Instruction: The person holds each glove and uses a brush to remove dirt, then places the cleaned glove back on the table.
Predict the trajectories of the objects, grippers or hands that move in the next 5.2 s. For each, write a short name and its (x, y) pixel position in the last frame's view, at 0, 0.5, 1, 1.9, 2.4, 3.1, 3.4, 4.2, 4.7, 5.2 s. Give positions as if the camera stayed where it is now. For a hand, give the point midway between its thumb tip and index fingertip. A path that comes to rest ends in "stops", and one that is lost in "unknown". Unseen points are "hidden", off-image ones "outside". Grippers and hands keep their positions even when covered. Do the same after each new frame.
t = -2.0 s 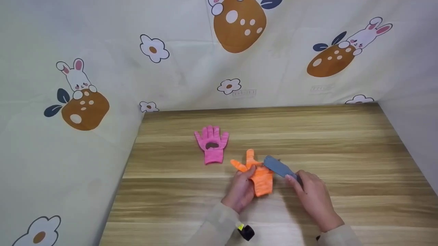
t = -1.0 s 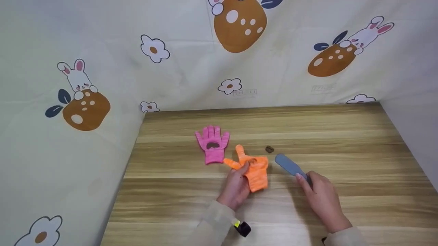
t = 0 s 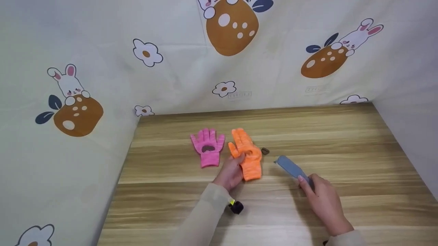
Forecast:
orange knit glove: (248, 154) (244, 146) stops
left hand: (244, 152) (239, 144) (238, 145) (231, 147) (226, 150) (217, 150) (210, 151) (197, 149) (198, 149) (202, 152)

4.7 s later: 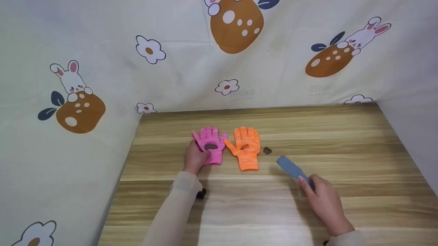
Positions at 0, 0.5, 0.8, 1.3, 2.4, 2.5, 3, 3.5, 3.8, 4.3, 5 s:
pink knit glove: (211, 145) (210, 146) (213, 148) (210, 148) (220, 158) (224, 160) (238, 165) (247, 167) (254, 167) (264, 173) (266, 174)
blue-gray cleaning brush: (294, 170) (295, 171) (295, 172) (295, 172) (290, 173) (290, 174) (286, 173) (283, 174) (279, 174) (273, 174) (272, 173)
left hand: (200, 147) (204, 150) (207, 150) (204, 146) (212, 154) (215, 154) (228, 156) (238, 158) (247, 162) (255, 165) (252, 162)
right hand: (300, 183) (300, 184) (301, 185) (300, 185) (296, 185) (296, 185) (292, 185) (289, 186) (285, 186) (279, 186) (278, 185)

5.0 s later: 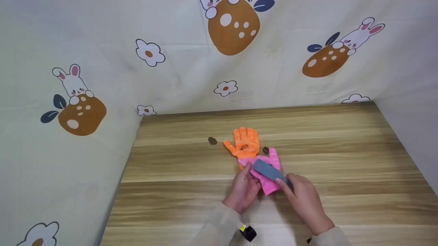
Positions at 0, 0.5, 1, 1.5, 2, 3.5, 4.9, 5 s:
blue-gray cleaning brush: (271, 172) (276, 173) (277, 173) (283, 171) (267, 171) (274, 173) (285, 172) (285, 171)
right hand: (277, 184) (283, 184) (285, 183) (290, 182) (273, 182) (281, 185) (291, 184) (290, 183)

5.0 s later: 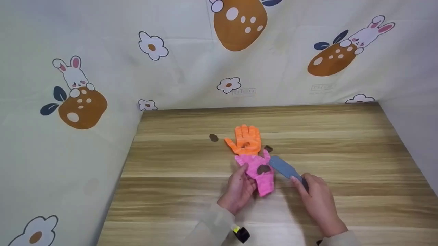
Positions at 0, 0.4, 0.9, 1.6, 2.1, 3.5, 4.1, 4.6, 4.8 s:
blue-gray cleaning brush: (287, 170) (269, 170) (272, 172) (279, 169) (282, 166) (271, 171) (277, 171) stops
right hand: (292, 182) (275, 183) (278, 184) (286, 180) (290, 177) (278, 181) (284, 181) stops

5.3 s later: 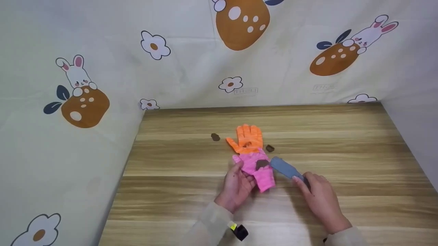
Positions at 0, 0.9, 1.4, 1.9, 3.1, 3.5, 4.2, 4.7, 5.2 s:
pink knit glove: (258, 168) (264, 174) (259, 170) (257, 169) (261, 172) (265, 175) (260, 171) stops
blue-gray cleaning brush: (288, 170) (268, 168) (275, 169) (278, 170) (272, 167) (266, 171) (276, 171) (280, 172) (284, 172)
left hand: (245, 161) (252, 165) (249, 163) (247, 162) (252, 165) (256, 167) (250, 163) stops
right hand: (295, 182) (275, 180) (281, 180) (285, 181) (279, 179) (273, 182) (282, 182) (286, 183) (291, 184)

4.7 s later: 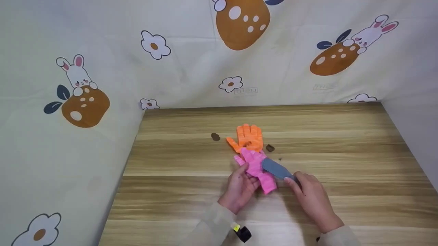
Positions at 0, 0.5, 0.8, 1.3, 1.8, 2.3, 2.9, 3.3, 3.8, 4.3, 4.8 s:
pink knit glove: (258, 169) (258, 169) (258, 169) (256, 168) (264, 175) (264, 176) (260, 174) (259, 173) stops
blue-gray cleaning brush: (280, 172) (284, 171) (286, 172) (288, 170) (269, 169) (267, 171) (274, 173) (277, 172) (280, 173) stops
right hand: (286, 182) (291, 183) (292, 184) (294, 182) (275, 181) (275, 183) (281, 184) (284, 183) (287, 184) stops

